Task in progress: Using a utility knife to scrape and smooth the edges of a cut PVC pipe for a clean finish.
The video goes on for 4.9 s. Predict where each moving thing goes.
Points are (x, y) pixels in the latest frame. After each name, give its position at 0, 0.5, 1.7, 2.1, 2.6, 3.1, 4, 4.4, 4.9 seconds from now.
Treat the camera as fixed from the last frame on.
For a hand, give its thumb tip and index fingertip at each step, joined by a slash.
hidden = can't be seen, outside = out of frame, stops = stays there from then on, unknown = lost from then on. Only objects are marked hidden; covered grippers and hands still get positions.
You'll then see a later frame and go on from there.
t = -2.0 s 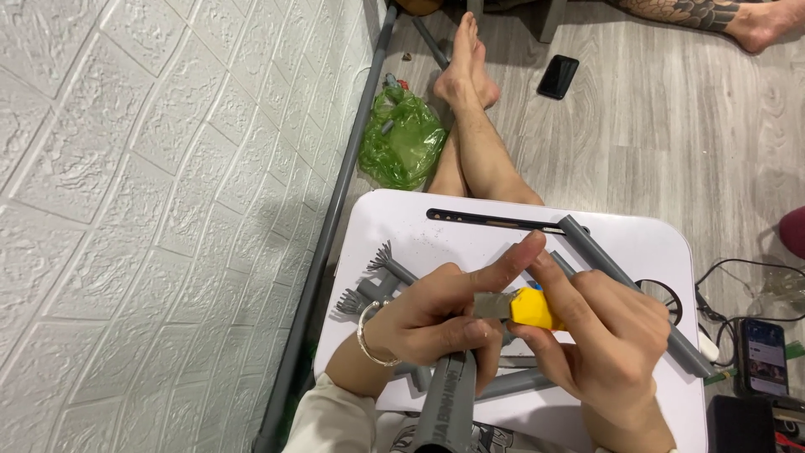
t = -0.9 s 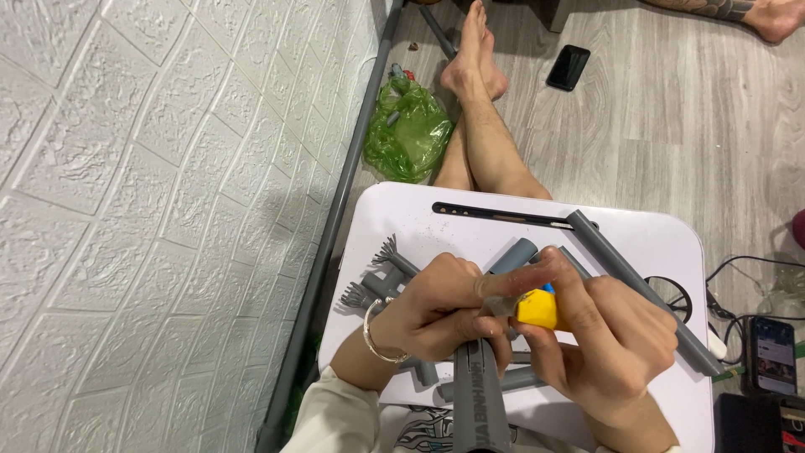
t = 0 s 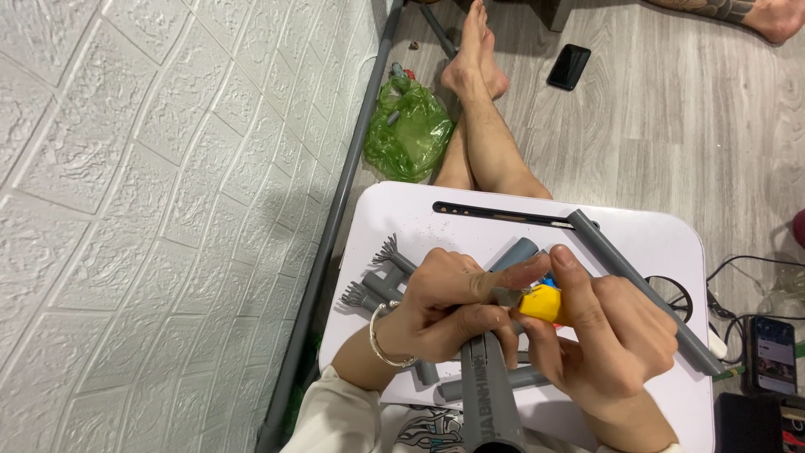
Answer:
gray PVC pipe with printed lettering: (484, 371) (468, 383) (500, 373) (488, 375) (468, 381) (494, 376) (502, 373) stops
yellow utility knife: (540, 303) (607, 284) (546, 305) (596, 285) (550, 300) (550, 305) stops
left hand: (502, 310)/(544, 263) (500, 330)/(546, 239) (503, 316)/(541, 262) (505, 311)/(548, 252) (499, 317)/(535, 229) (506, 319)/(552, 260) (504, 321)/(540, 268) stops
right hand: (531, 311)/(568, 252) (597, 298)/(630, 228) (537, 317)/(574, 253) (585, 293)/(618, 230) (539, 311)/(555, 242) (541, 318)/(560, 248) (540, 321)/(568, 254) stops

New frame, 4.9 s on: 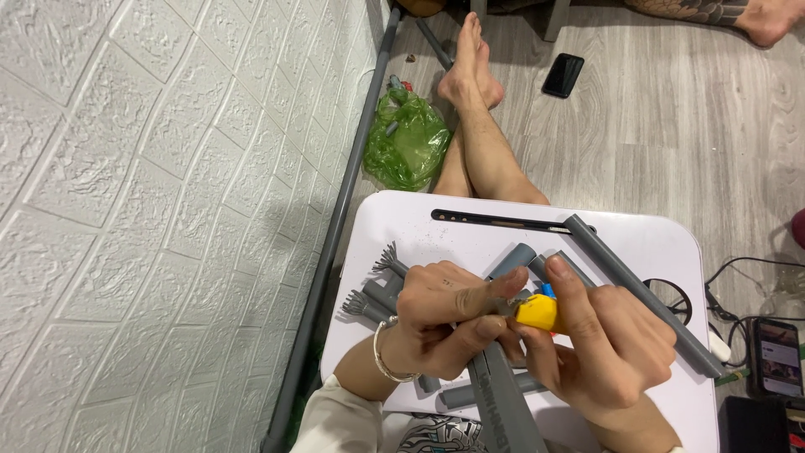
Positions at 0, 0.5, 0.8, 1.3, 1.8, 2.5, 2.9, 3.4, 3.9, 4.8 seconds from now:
gray PVC pipe with printed lettering: (493, 375) (492, 375) (502, 372) (516, 364) (516, 362) (517, 362) (520, 359) stops
left hand: (490, 324)/(522, 273) (493, 322)/(521, 266) (499, 324)/(527, 265) (507, 320)/(520, 269) (507, 317)/(521, 278) (510, 319)/(519, 293) (516, 321)/(516, 292) (512, 315)/(523, 288) (518, 314)/(530, 277) (515, 324)/(529, 271)

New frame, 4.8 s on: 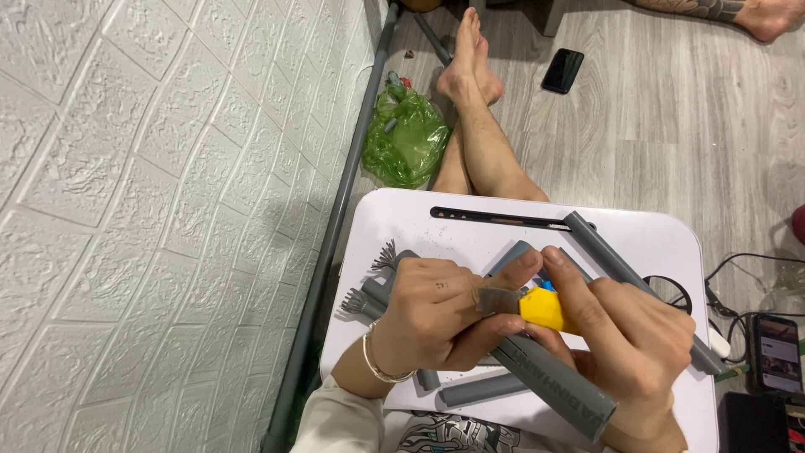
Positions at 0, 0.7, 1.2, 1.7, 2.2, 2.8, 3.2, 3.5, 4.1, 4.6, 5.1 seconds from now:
gray PVC pipe with printed lettering: (519, 356) (513, 356) (518, 355) (513, 362) (511, 358) (510, 359) (508, 359) (509, 361) (514, 362) (519, 365) (516, 373)
yellow utility knife: (540, 307) (538, 313) (546, 310) (533, 315) (536, 315) (535, 317) (535, 317) (533, 318) (545, 316) (596, 319) (621, 341)
left hand: (516, 324)/(530, 270) (508, 319)/(528, 279) (510, 316)/(524, 281) (509, 327)/(514, 290) (508, 321)/(531, 273) (505, 319)/(525, 284) (507, 317)/(524, 282) (503, 318)/(523, 284) (511, 325)/(525, 283) (511, 316)/(531, 275) (504, 316)/(514, 308)
right hand: (536, 319)/(555, 251) (525, 320)/(558, 259) (536, 317)/(571, 258) (523, 322)/(546, 259) (525, 323)/(555, 259) (526, 326)/(555, 261) (526, 326)/(556, 263) (523, 324)/(556, 266) (537, 325)/(573, 262) (559, 317)/(573, 264) (530, 315)/(530, 297)

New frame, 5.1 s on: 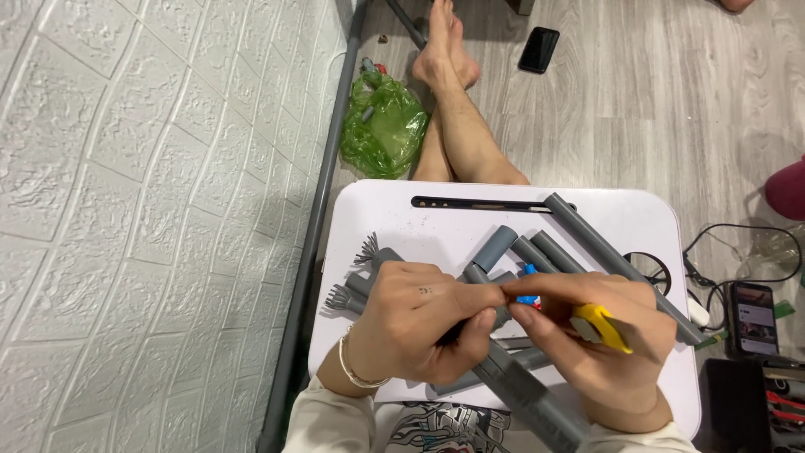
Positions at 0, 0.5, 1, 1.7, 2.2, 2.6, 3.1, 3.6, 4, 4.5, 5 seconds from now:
gray PVC pipe with printed lettering: (498, 367) (504, 362) (493, 358) (478, 344) (479, 344) (485, 347) (482, 355) stops
yellow utility knife: (602, 327) (611, 318) (514, 304) (509, 300) (513, 299) (551, 292) (509, 305) stops
left hand: (484, 309)/(494, 300) (494, 302)/(517, 286) (498, 335)/(500, 259) (480, 310)/(495, 265) (475, 309)/(494, 267) (492, 314)/(494, 257) (485, 322)/(491, 267) (479, 315)/(492, 269) (477, 313)/(490, 266) (480, 320)/(488, 269) (481, 320)/(489, 271)
right hand: (511, 306)/(510, 287) (538, 280)/(534, 276) (512, 323)/(512, 262) (502, 314)/(520, 245) (506, 313)/(525, 243) (539, 305)/(551, 243) (503, 321)/(505, 255) (502, 320)/(513, 249) (501, 320)/(516, 249) (504, 328)/(510, 255) (504, 326)/(509, 254)

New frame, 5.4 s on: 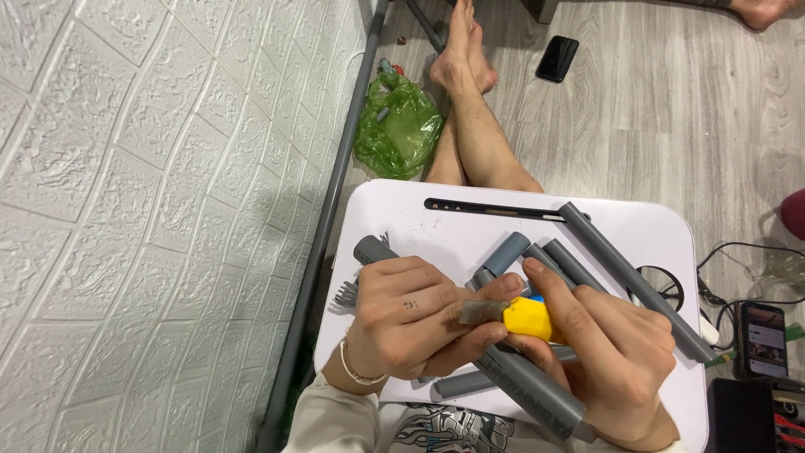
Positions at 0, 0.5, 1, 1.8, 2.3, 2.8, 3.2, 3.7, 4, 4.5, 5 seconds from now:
left hand: (496, 324)/(514, 281) (504, 327)/(515, 286) (503, 339)/(517, 280) (495, 325)/(510, 286) (496, 325)/(508, 289) (502, 335)/(512, 289) (498, 326)/(512, 274) (497, 324)/(508, 285) (498, 324)/(505, 291) (513, 349)/(506, 286) (501, 340)/(508, 282)

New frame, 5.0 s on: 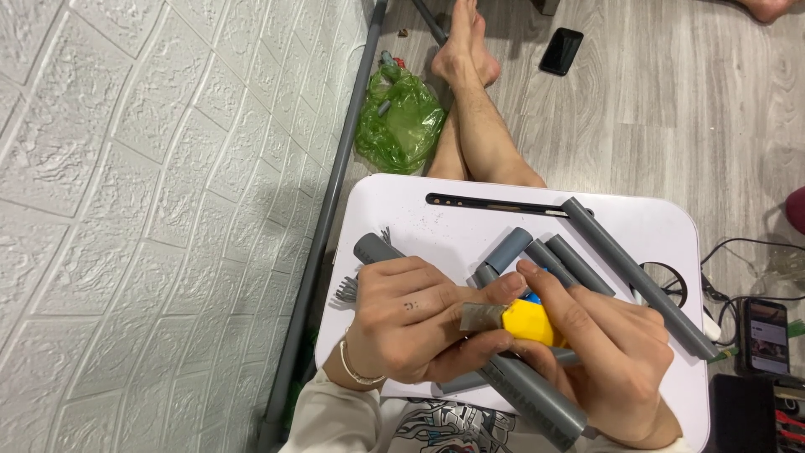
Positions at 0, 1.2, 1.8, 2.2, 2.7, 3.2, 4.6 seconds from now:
yellow utility knife: (526, 321) (530, 324) (532, 321) (543, 316) (565, 303) (528, 306) (534, 309)
left hand: (504, 340)/(511, 280) (511, 338)/(515, 282) (505, 329)/(513, 288) (515, 330)/(513, 289) (503, 342)/(514, 271) (504, 320)/(508, 275) (507, 322)/(515, 281)
right hand: (521, 342)/(529, 265) (528, 345)/(532, 266) (531, 342)/(537, 265) (539, 330)/(554, 259) (555, 322)/(564, 252) (517, 320)/(528, 259) (532, 324)/(544, 251)

